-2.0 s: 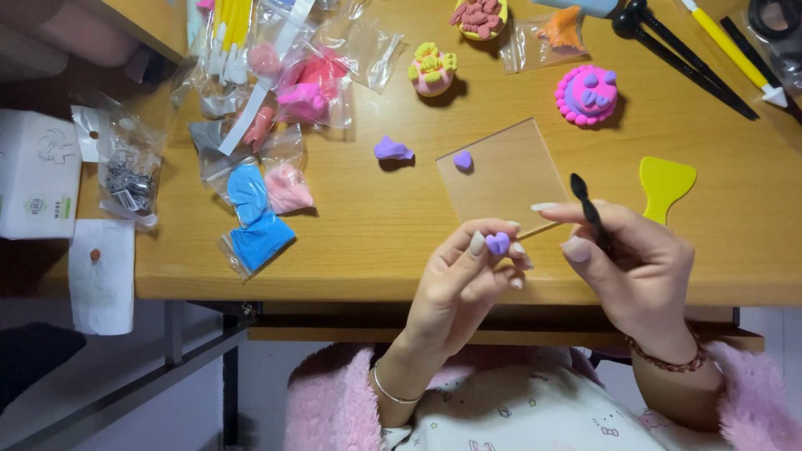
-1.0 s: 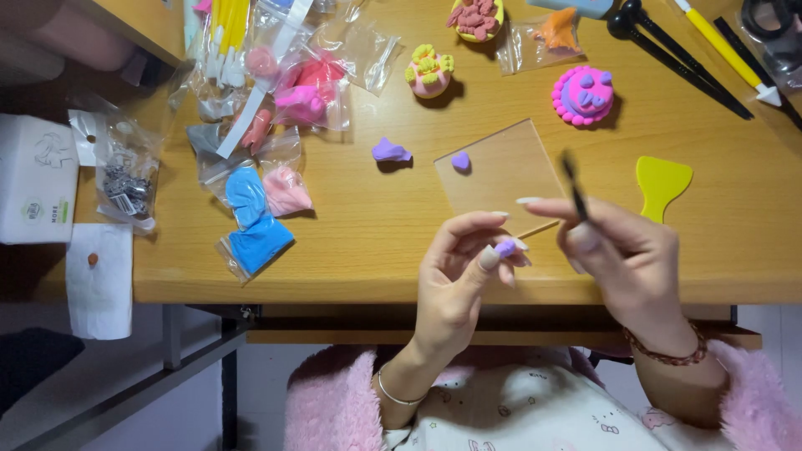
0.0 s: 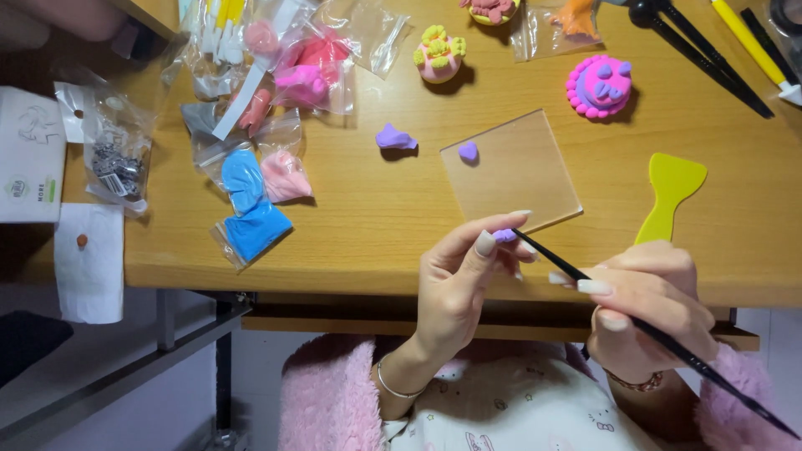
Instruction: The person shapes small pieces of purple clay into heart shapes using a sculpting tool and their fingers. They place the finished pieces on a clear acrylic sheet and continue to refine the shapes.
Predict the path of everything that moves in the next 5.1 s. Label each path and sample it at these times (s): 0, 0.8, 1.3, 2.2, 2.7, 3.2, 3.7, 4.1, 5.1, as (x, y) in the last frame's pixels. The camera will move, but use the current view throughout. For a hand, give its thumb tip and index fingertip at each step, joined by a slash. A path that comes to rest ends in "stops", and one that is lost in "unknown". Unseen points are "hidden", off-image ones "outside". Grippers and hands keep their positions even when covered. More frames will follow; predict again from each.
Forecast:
black sculpting tool: (652, 332) (584, 339) (588, 340) (623, 338) (591, 239) (582, 242) (582, 246) (571, 241) (545, 135)
purple clay heart: (504, 236) (501, 231) (502, 234) (502, 233) (512, 240) (526, 252) (521, 252) (514, 248) (505, 145)
left hand: (491, 240)/(520, 218) (496, 240)/(511, 208) (495, 239)/(515, 216) (501, 243)/(514, 215) (508, 243)/(532, 227) (514, 253)/(530, 243) (510, 253)/(527, 248) (504, 249)/(518, 239) (467, 244)/(472, 202)
right hand: (609, 316)/(600, 292) (553, 313)/(549, 297) (556, 317)/(553, 301) (577, 314)/(569, 292) (549, 253)/(542, 226) (534, 259)/(528, 234) (525, 264)/(524, 234) (518, 252)/(514, 233) (502, 141)/(501, 129)

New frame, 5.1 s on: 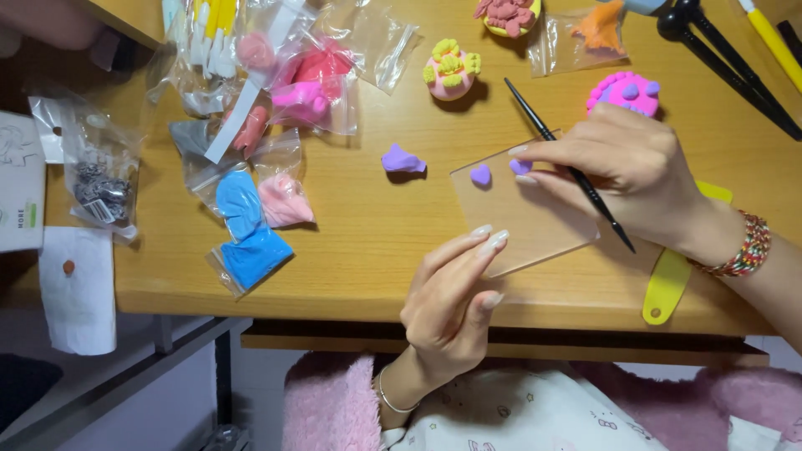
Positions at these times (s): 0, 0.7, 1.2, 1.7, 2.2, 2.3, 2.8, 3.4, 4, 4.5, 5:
black sculpting tool: (570, 167) (544, 161) (564, 132) (551, 128) (597, 131) (644, 126) (753, 266) (618, 341) (610, 358) (630, 338) (621, 327)
purple clay heart: (520, 165) (512, 164) (513, 164) (501, 164) stops
purple clay lump: (402, 160) (402, 160) (402, 160) (402, 160) (402, 160) (402, 160) (413, 159) (564, 370) (563, 384) (571, 342) (565, 324)
left hand: (489, 298)/(493, 246) (496, 292)/(493, 245) (492, 293)/(496, 248) (491, 294)/(496, 248) (473, 261)/(479, 227) (448, 219)/(446, 179) (415, 167)/(406, 172) (580, 405)/(601, 344) outside/(570, 388) (565, 369)/(563, 372) (574, 362)/(572, 331)
right hand: (521, 170)/(521, 158) (515, 176)/(511, 150) (511, 180)/(526, 161) (505, 165)/(516, 164) (533, 175)/(546, 159) (562, 177)/(578, 158) (647, 311)/(659, 291) (552, 409)/(590, 364) (572, 440)/(567, 380) (583, 373)/(580, 355) (606, 331)/(580, 330)

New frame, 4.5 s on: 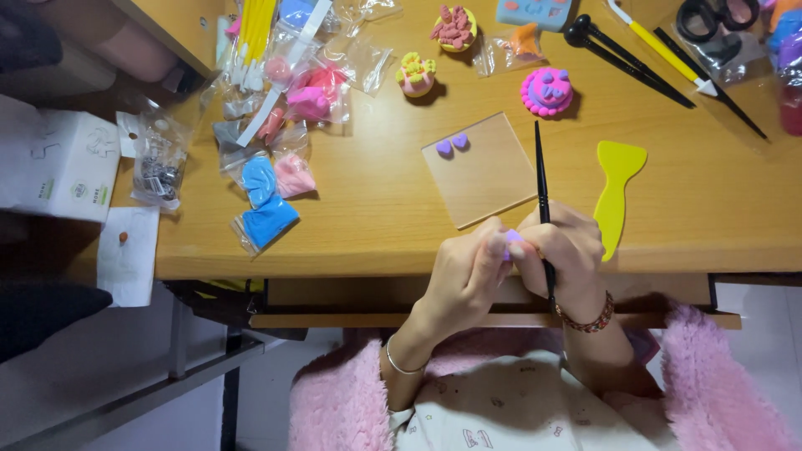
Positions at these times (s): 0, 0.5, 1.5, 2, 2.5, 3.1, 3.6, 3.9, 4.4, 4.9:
black sculpting tool: (545, 219) (540, 215) (542, 278) (643, 245) (576, 259) (510, 288) (505, 293) (500, 304) (514, 337) (532, 299)
purple clay lump: (511, 243) (503, 230) (504, 302) (459, 237) (417, 216) (373, 194) stops
tiny purple clay ball: hidden hidden hidden hidden (542, 248) hidden hidden hidden hidden (488, 295)
left hand: (494, 238)/(505, 263) (505, 241)/(500, 215) (513, 313)/(506, 286) (454, 236)/(447, 225) (425, 191)/(383, 145) (398, 237)/(467, 172) (418, 229)/(484, 177) (409, 233)/(469, 174) (397, 237)/(455, 174) (418, 242)/(481, 181)
right hand: (511, 245)/(517, 250) (526, 214)/(516, 231) (527, 283)/(522, 298) (606, 246)/(594, 251) (528, 250)/(526, 227) (490, 311)/(462, 285) (488, 308)/(462, 286) (482, 319)/(459, 300) (496, 339)/(464, 318) (502, 305)/(481, 283)

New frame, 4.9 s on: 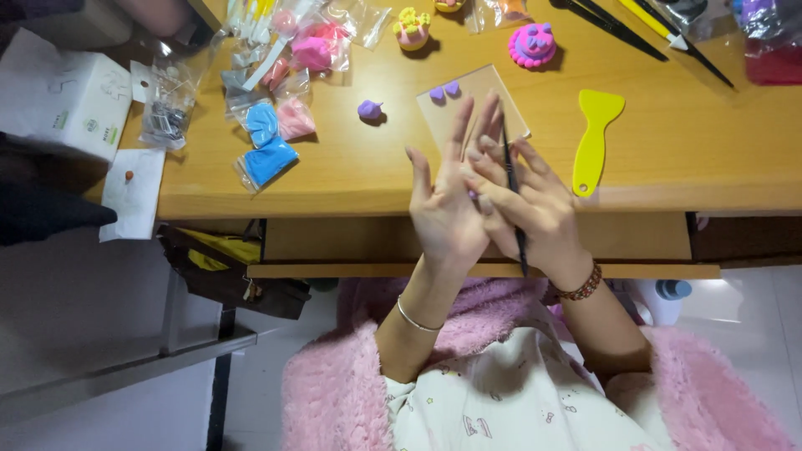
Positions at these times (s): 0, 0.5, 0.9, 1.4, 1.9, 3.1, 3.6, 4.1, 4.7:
black sculpting tool: (513, 190) (525, 182) (506, 200) (516, 222) (508, 204) (513, 232) (494, 222) (518, 202) (500, 204)
left hand: (409, 144)/(467, 96) (421, 141)/(487, 98) (423, 140)/(489, 100) (400, 141)/(464, 91) (409, 143)/(473, 97) (398, 141)/(459, 93) (406, 145)/(461, 98) (409, 142)/(463, 98) (419, 141)/(474, 99)
right hand: (485, 199)/(466, 178) (479, 186)/(473, 172) (475, 211)/(460, 190) (477, 227)/(462, 212) (472, 210)/(458, 193) (478, 248)/(459, 211) (467, 240)/(449, 206) (484, 224)/(466, 190) (473, 230)/(456, 191)

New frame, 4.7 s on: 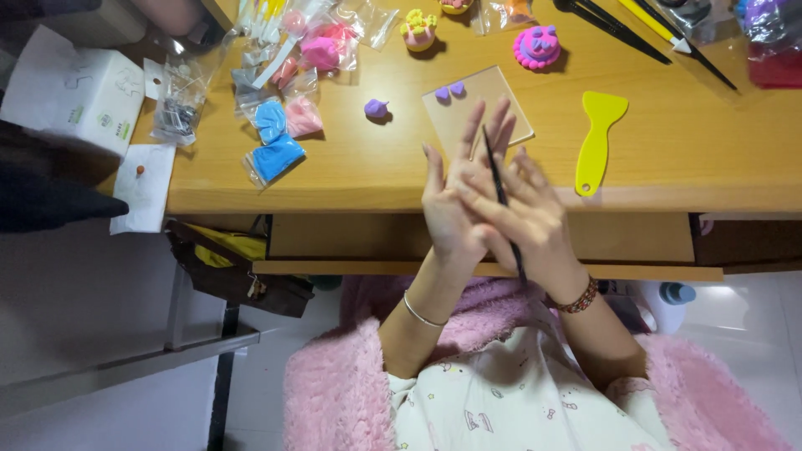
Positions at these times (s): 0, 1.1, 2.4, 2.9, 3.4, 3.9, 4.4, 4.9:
black sculpting tool: (504, 203) (538, 183) (509, 207) (532, 203) (508, 214) (523, 192) (520, 216) (506, 206)
left hand: (425, 142)/(479, 102) (426, 148)/(489, 105) (423, 146)/(480, 104) (414, 143)/(476, 99) (419, 143)/(477, 100) (421, 145)/(480, 102) (407, 144)/(465, 99) (416, 146)/(475, 101)
right hand: (476, 228)/(460, 190) (488, 185)/(484, 169) (480, 231)/(463, 191) (498, 226)/(481, 184) (482, 237)/(465, 196) (493, 216)/(477, 175) (488, 239)/(469, 194) (479, 234)/(462, 190)

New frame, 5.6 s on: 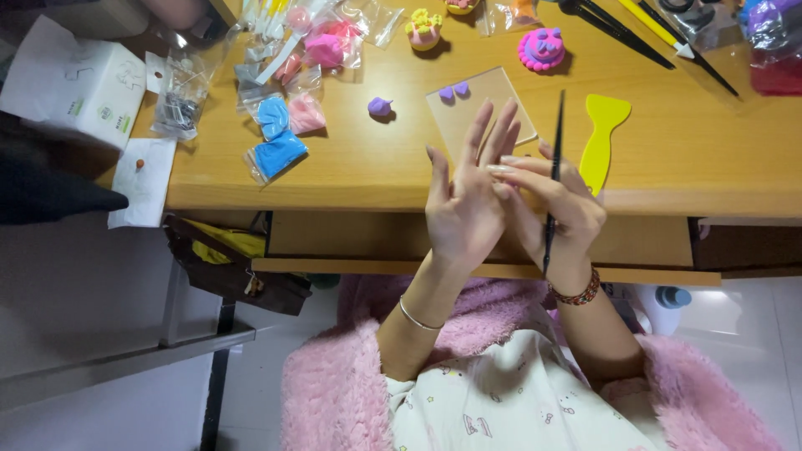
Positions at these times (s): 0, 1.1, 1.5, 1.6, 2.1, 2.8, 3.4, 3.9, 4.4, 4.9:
black sculpting tool: (554, 184) (572, 183) (628, 193) (626, 193) (628, 194) (667, 220) (675, 222) (583, 248) (459, 201) (476, 162)
tiny purple clay ball: hidden hidden (499, 156) (498, 154) (493, 143) (487, 128) (493, 113) (498, 103) stops
yellow plastic scraper: (601, 138) (601, 138) (601, 138) (601, 138) (601, 138) (601, 138) (601, 138) (601, 138) (601, 138) (669, 104)
left hand: (433, 146)/(489, 103) (516, 169)/(526, 172) (501, 162)/(507, 141) (499, 162)/(506, 147) (495, 153)/(495, 144) (486, 127)/(486, 121) (473, 128)/(497, 119) (527, 181)/(545, 194) (439, 154)/(486, 168) (476, 125)/(513, 140)
right hand: (495, 188)/(502, 174) (591, 225)/(529, 147) (666, 235)/(606, 160) (662, 231)/(604, 159) (611, 184)/(606, 159) (655, 204)/(638, 176) (663, 204)/(645, 181) (549, 209)/(570, 182) (564, 195)/(589, 130) (729, 136)/(700, 151)

